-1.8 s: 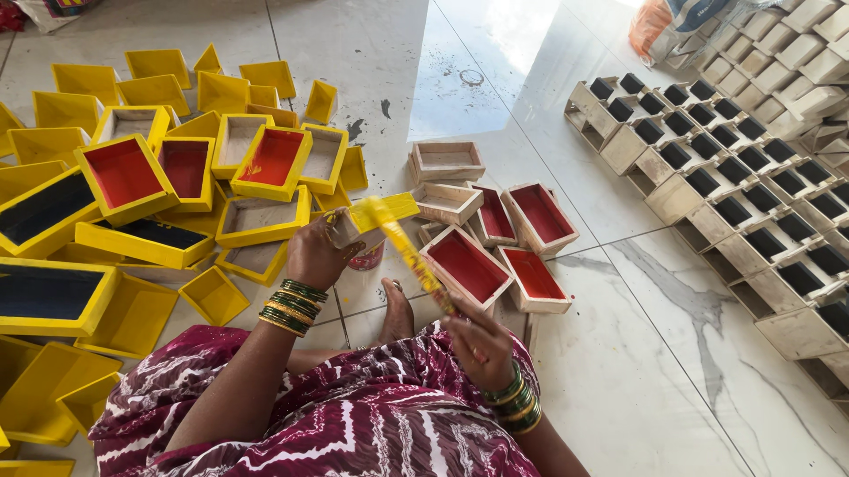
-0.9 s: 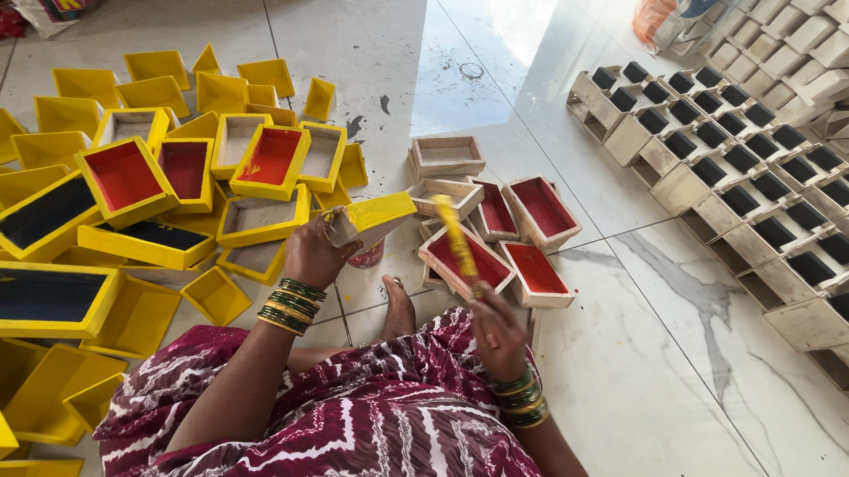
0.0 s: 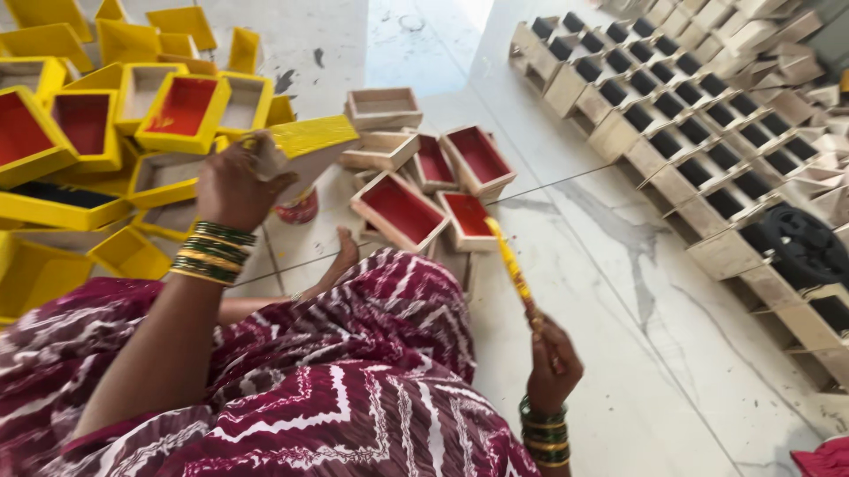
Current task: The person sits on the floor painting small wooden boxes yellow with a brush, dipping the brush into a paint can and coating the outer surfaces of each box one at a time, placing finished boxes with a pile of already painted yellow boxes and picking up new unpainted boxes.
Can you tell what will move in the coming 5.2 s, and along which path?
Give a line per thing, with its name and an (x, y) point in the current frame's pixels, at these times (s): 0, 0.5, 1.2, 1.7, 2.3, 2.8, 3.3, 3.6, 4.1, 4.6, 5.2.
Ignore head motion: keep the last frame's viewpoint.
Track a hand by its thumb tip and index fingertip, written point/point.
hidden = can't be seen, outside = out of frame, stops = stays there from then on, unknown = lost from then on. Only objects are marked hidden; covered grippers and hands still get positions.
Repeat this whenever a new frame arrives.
small wooden box with yellow sides: (305, 154) (268, 124) (326, 152) (301, 166) (299, 171) (302, 175) (304, 175) (311, 171) stops
paintbrush coated in yellow: (520, 285) (523, 287) (475, 271) (429, 234) (349, 160) (327, 176) (341, 172) (300, 202) (310, 183) (335, 161) (367, 168)
left hand: (298, 179)/(255, 156) (265, 152)/(235, 112) (316, 152)/(318, 143) (300, 175)/(280, 129) (256, 217)/(232, 194) (277, 220)/(251, 192) stops
right hand: (539, 336)/(538, 324) (539, 336)/(538, 323) (485, 312)/(486, 299) (442, 280)/(444, 267) (360, 196)/(358, 181) (341, 221)/(337, 206) (355, 217)/(350, 202) (333, 246)/(326, 236) (330, 222)/(324, 210) (349, 195)/(344, 182) (377, 198)/(374, 187)

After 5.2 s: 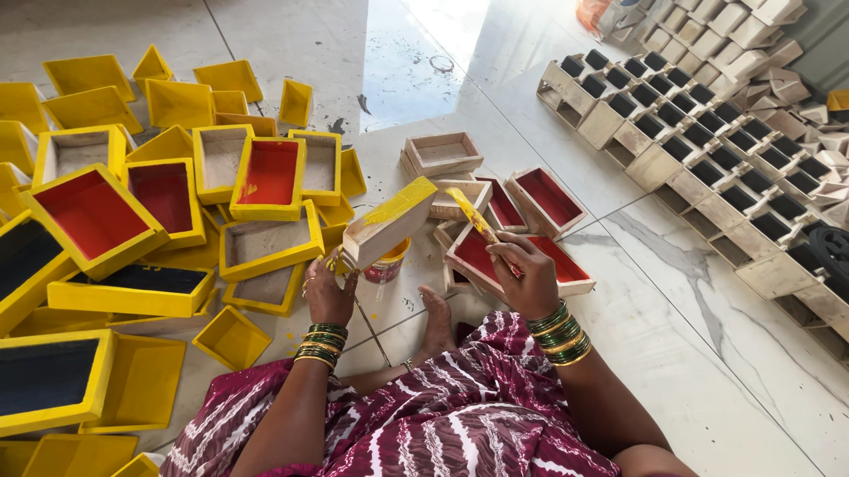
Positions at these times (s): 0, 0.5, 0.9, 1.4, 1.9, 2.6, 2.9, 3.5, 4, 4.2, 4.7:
paintbrush coated in yellow: (482, 227) (434, 256) (438, 243) (398, 280) (452, 236) (438, 262) (446, 252) (432, 236) (441, 232) (450, 226) (385, 287)
right hand: (494, 256)/(490, 245) (447, 300)/(444, 289) (459, 291)/(452, 279) (432, 328)/(427, 318) (468, 284)/(464, 273) (474, 307)/(466, 298) (467, 293)/(462, 284) (445, 279)/(442, 266) (467, 276)/(462, 266) (465, 274)/(464, 262) (429, 336)/(422, 329)

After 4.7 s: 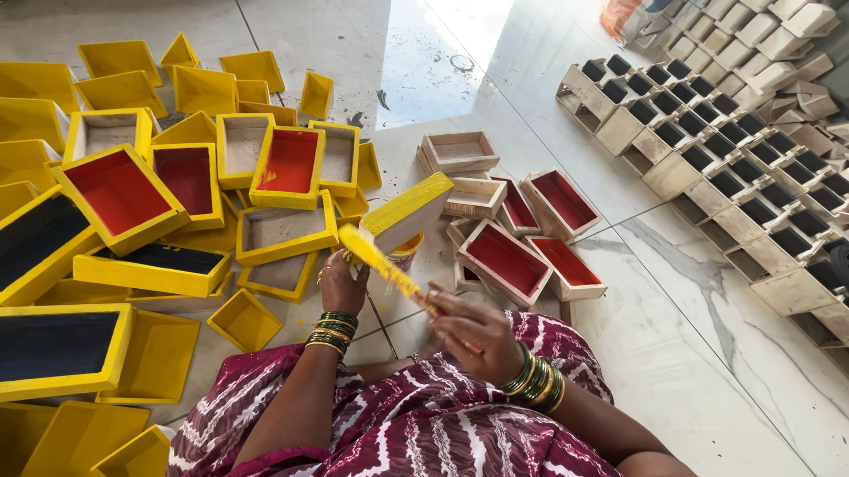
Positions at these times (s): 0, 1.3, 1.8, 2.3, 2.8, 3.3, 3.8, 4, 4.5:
paintbrush coated in yellow: (399, 278) (469, 225) (416, 266) (484, 227) (454, 223) (416, 269) (485, 223) (493, 214) (423, 253)
right hand: (440, 329)/(434, 322) (488, 274)/(484, 265) (456, 316)/(449, 308) (506, 271)/(500, 260) (472, 260)/(470, 251) (461, 320)/(452, 310) (506, 267)/(503, 259) (509, 253)/(509, 243) (448, 300)/(446, 291)

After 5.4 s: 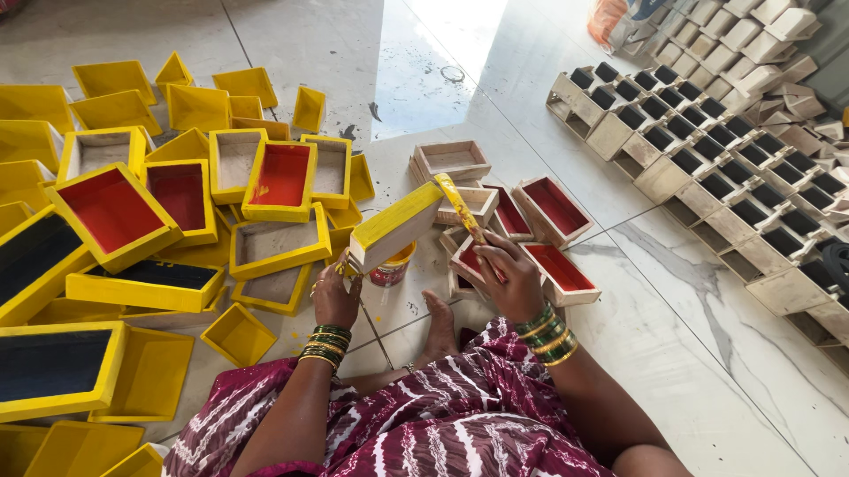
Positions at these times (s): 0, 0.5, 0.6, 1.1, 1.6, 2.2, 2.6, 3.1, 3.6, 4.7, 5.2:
small wooden box with yellow sides: (395, 227) (395, 230) (393, 229) (407, 211) (390, 208) (390, 212) (388, 210) (388, 213) (389, 218) (388, 212) (387, 208)
paintbrush coated in yellow: (468, 221) (496, 266) (487, 272) (470, 283) (479, 278) (479, 279) (487, 225) (452, 209) (467, 197) (497, 188) (449, 233)
left hand: (361, 277)/(345, 250) (368, 278)/(345, 246) (369, 274)/(345, 242) (386, 239)/(375, 214) (385, 203)/(367, 184) (392, 206)/(371, 175) (384, 232)/(352, 202) (382, 236)/(357, 215) stops
right hand: (481, 262)/(480, 248) (518, 288)/(516, 280) (514, 300)/(512, 291) (489, 312)/(487, 303) (500, 304)/(498, 294) (499, 300)/(496, 291) (511, 269)/(511, 258) (469, 243)/(462, 235) (518, 206)/(507, 203) (536, 210)/(525, 207) (495, 254)/(483, 251)

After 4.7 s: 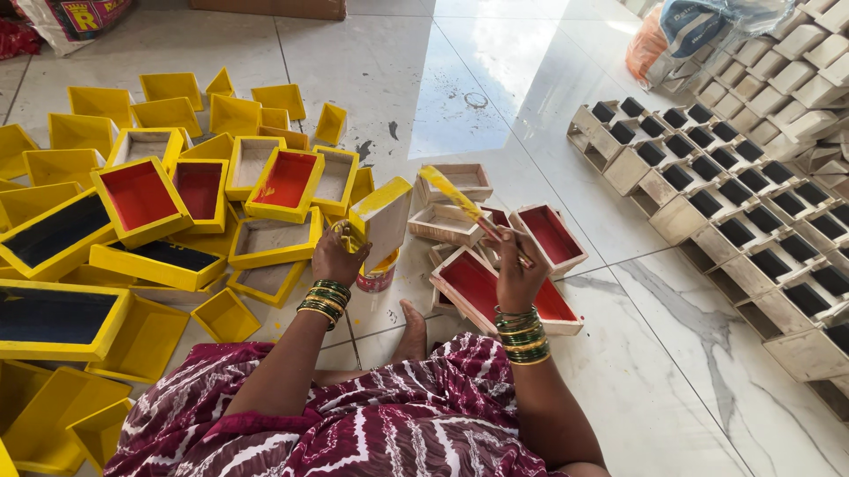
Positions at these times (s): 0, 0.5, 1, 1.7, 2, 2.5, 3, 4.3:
paintbrush coated in yellow: (472, 211) (416, 248) (435, 230) (434, 235) (406, 241) (396, 240) (423, 220) (406, 252)
right hand: (508, 236)/(499, 231) (457, 273)/(449, 268) (472, 254)/(465, 249) (469, 259)/(461, 252) (437, 265)/(431, 257) (421, 261)/(417, 257) (453, 238)/(446, 237) (444, 271)/(436, 268)

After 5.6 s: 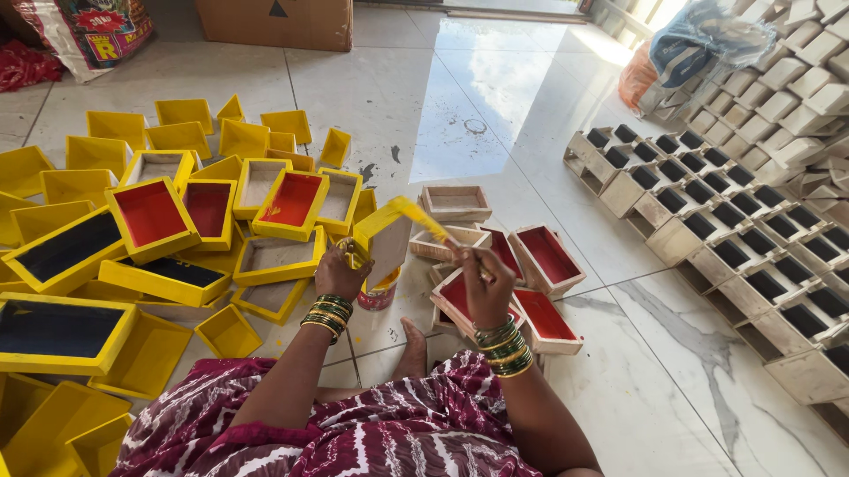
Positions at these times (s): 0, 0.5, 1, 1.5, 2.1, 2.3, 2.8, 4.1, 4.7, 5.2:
paintbrush coated in yellow: (442, 235) (435, 225) (450, 235) (453, 236) (406, 268) (407, 258) (411, 278) (380, 321) (377, 320) (399, 343)
left hand: (372, 264)/(351, 241) (371, 264)/(350, 241) (372, 263)/(350, 241) (371, 264)/(350, 241) (374, 263)/(352, 241) (374, 265)/(353, 245) (366, 281)/(350, 242) (318, 267)/(304, 244) (330, 263)/(311, 236) (376, 265)/(355, 237)
right hand: (469, 251)/(463, 249) (451, 248)/(449, 243) (462, 254)/(463, 250) (469, 255)/(468, 251) (440, 294)/(436, 292) (433, 287)/(430, 284) (441, 318)/(439, 312) (396, 373)/(395, 359) (393, 371)/(394, 358) (419, 385)/(422, 373)

